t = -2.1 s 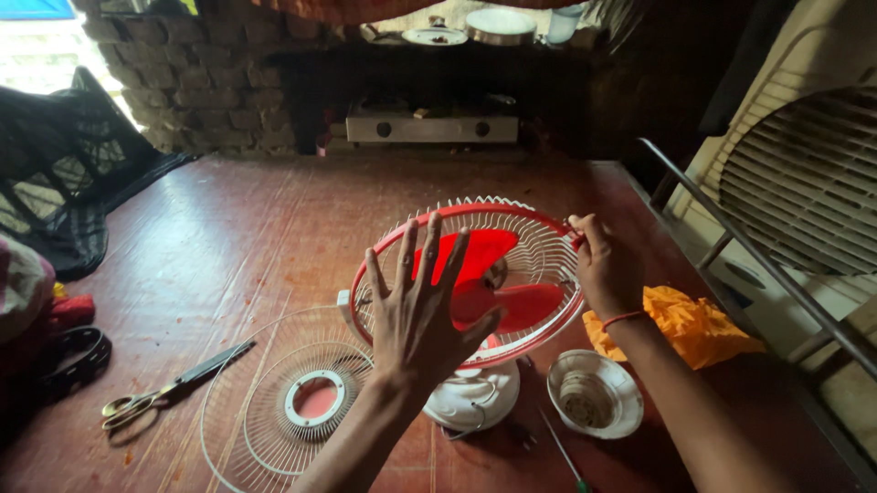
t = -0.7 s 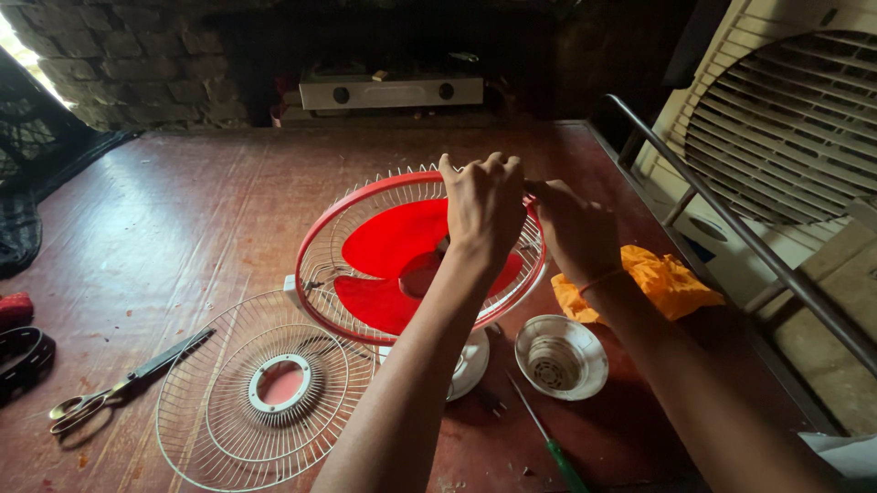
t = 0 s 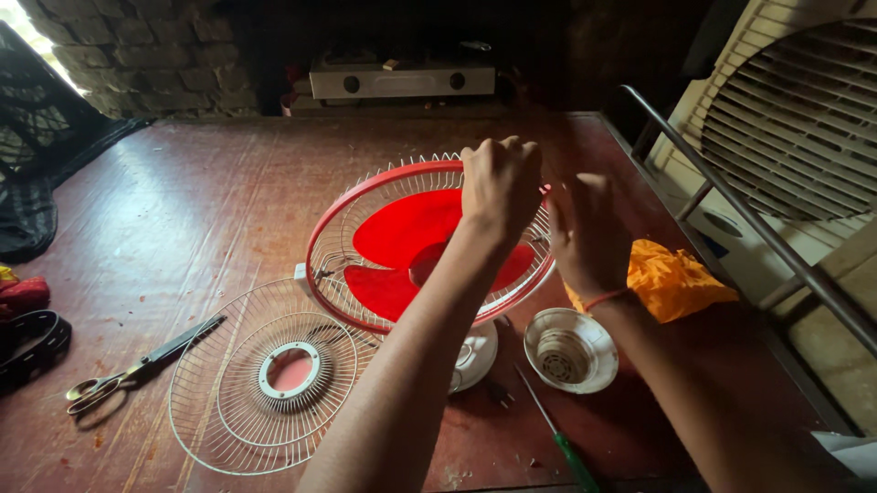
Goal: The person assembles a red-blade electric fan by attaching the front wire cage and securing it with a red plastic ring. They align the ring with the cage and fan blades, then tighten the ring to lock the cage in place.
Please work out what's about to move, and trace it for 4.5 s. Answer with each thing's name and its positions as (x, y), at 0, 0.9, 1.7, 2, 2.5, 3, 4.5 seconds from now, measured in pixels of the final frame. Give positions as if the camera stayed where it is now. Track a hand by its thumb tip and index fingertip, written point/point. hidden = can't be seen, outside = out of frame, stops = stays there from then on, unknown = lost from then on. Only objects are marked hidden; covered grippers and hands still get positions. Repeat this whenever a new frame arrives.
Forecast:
white wire front fan cage: (285, 374) (285, 374) (285, 374) (285, 374) (272, 374) (204, 383) (201, 378)
red plastic ring: (432, 246) (434, 247) (450, 249) (447, 250) (439, 250) stops
left hand: (531, 176)/(524, 169) (527, 176)/(518, 173) (386, 229)/(355, 171) (353, 456)/(342, 401) (227, 469)/(233, 467) (248, 458)/(238, 429) (450, 252)/(459, 226)
right hand: (548, 200)/(562, 176) (539, 185)/(537, 183) (549, 186)/(541, 182) (549, 183)/(541, 179) (543, 186)/(535, 179) stops

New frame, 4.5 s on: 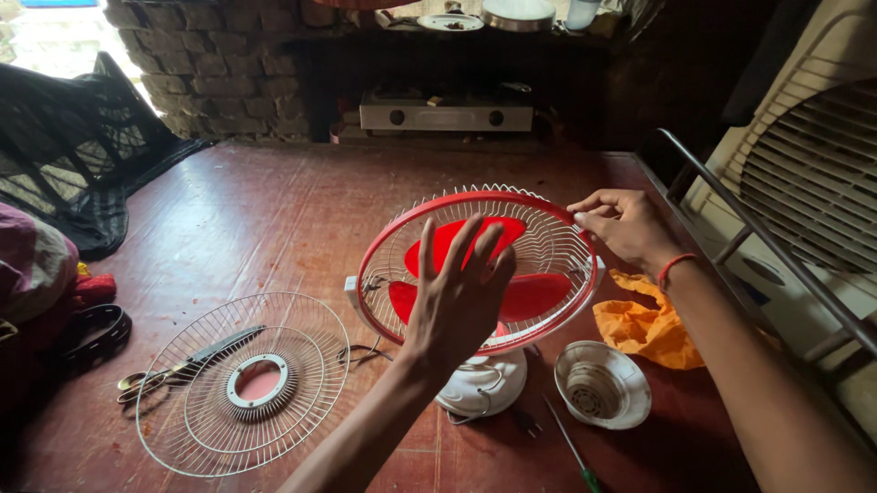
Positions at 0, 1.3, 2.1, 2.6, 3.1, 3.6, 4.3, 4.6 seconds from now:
left hand: (494, 278)/(504, 254) (567, 211)/(571, 217) (566, 209)/(566, 216) (567, 206)/(562, 208) (559, 214)/(552, 215) (562, 219)/(558, 196) (564, 219)/(556, 205) (564, 219)/(558, 194)

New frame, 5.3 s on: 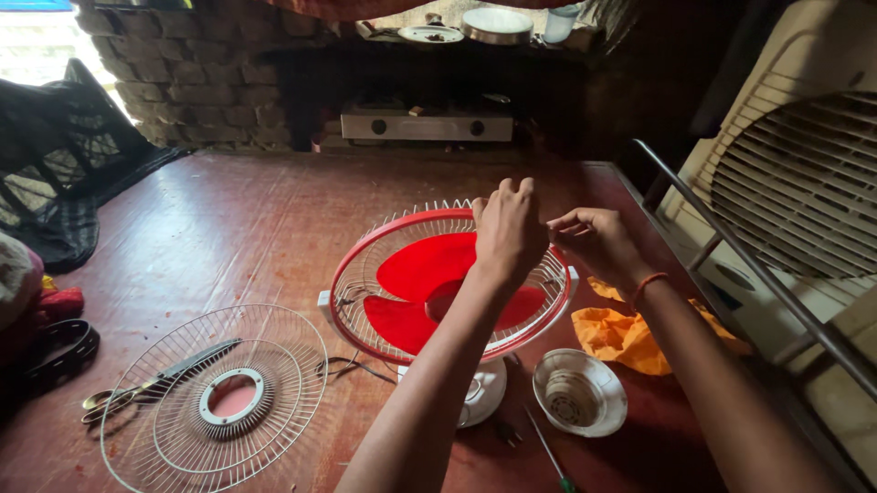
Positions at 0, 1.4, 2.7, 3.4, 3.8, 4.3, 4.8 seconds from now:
left hand: (543, 224)/(530, 198) (542, 225)/(528, 203) (542, 221)/(536, 212) (538, 242)/(537, 232) (543, 236)/(544, 231) (550, 222)/(541, 222) (550, 229)/(541, 214)
right hand: (553, 236)/(552, 231) (548, 235)/(548, 229) (557, 226)/(552, 223) (557, 224)/(560, 221) (560, 222)/(562, 228) (558, 224)/(571, 226) (561, 224)/(571, 224)

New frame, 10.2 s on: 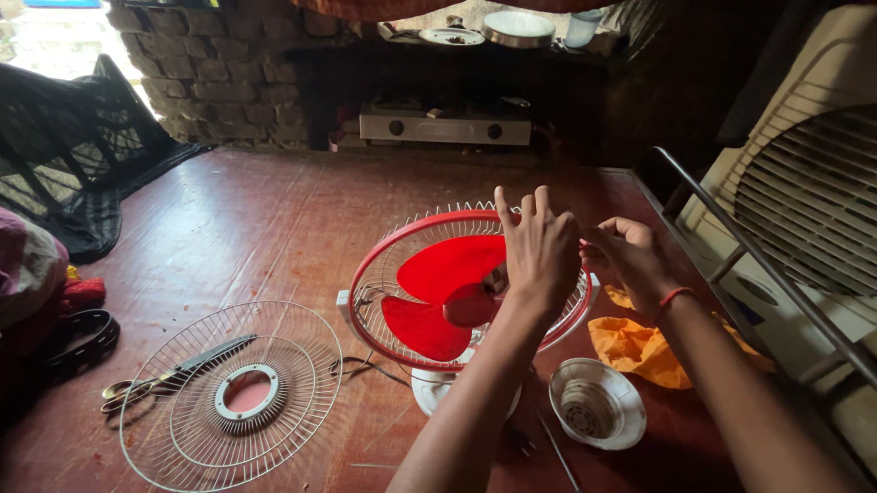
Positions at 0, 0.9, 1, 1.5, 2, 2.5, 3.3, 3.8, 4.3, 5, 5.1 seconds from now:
white wire front fan cage: (238, 394) (238, 394) (238, 394) (238, 394) (238, 394) (243, 397) (242, 398) (266, 436) (442, 426) (496, 338) (494, 334)
left hand: (564, 248)/(563, 228) (437, 372)/(435, 340) (397, 386)/(389, 351) (316, 464)/(291, 412) (301, 462)/(289, 418) (313, 472)/(309, 431) (293, 462)/(293, 459) (321, 446)/(321, 448) (430, 343)/(434, 342) (456, 335)/(448, 274) (454, 332)/(446, 274)
right hand: (587, 228)/(589, 236) (556, 242)/(573, 239) (488, 304)/(497, 278) (343, 444)/(343, 391) (312, 461)/(315, 413) (302, 463)/(305, 418) (320, 457)/(311, 399) (356, 474)/(368, 425) (494, 336)/(494, 328) (556, 257)/(556, 248) (553, 255)/(553, 246)

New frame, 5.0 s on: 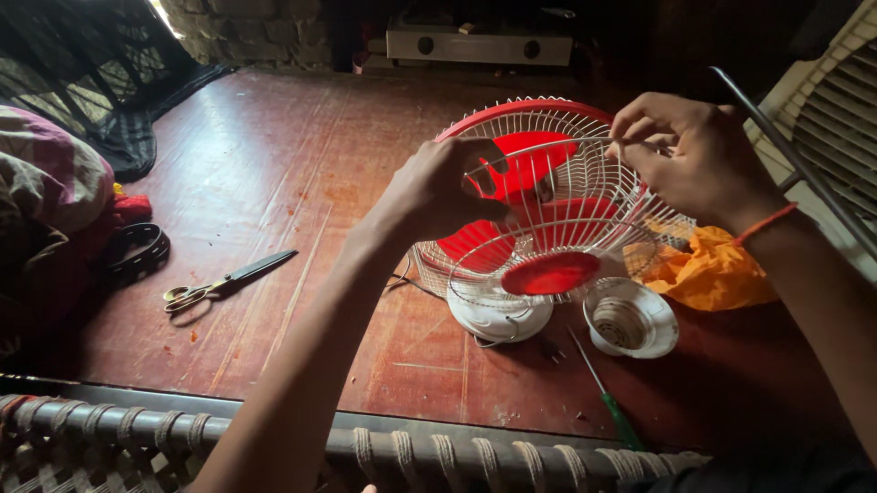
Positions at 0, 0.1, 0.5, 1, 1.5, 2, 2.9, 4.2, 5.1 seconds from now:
white wire front fan cage: (545, 230) (543, 226) (537, 224) (535, 221) (532, 219) (531, 210) (527, 203) (517, 206) (520, 198)
left hand: (508, 223)/(500, 165) (505, 220)/(497, 165) (501, 218)/(494, 167) (499, 214)/(493, 162) (491, 202)/(486, 142) (489, 190)/(476, 135) (489, 183)/(466, 129) (409, 188)/(414, 170) (424, 172)/(423, 140)
right hand: (616, 147)/(617, 138) (612, 146)/(612, 137) (601, 150)/(602, 141) (598, 146)/(598, 141) (590, 142)/(590, 136) (587, 128)/(592, 127) (580, 130)/(574, 114) (508, 163)/(524, 114) (509, 163)/(525, 115)

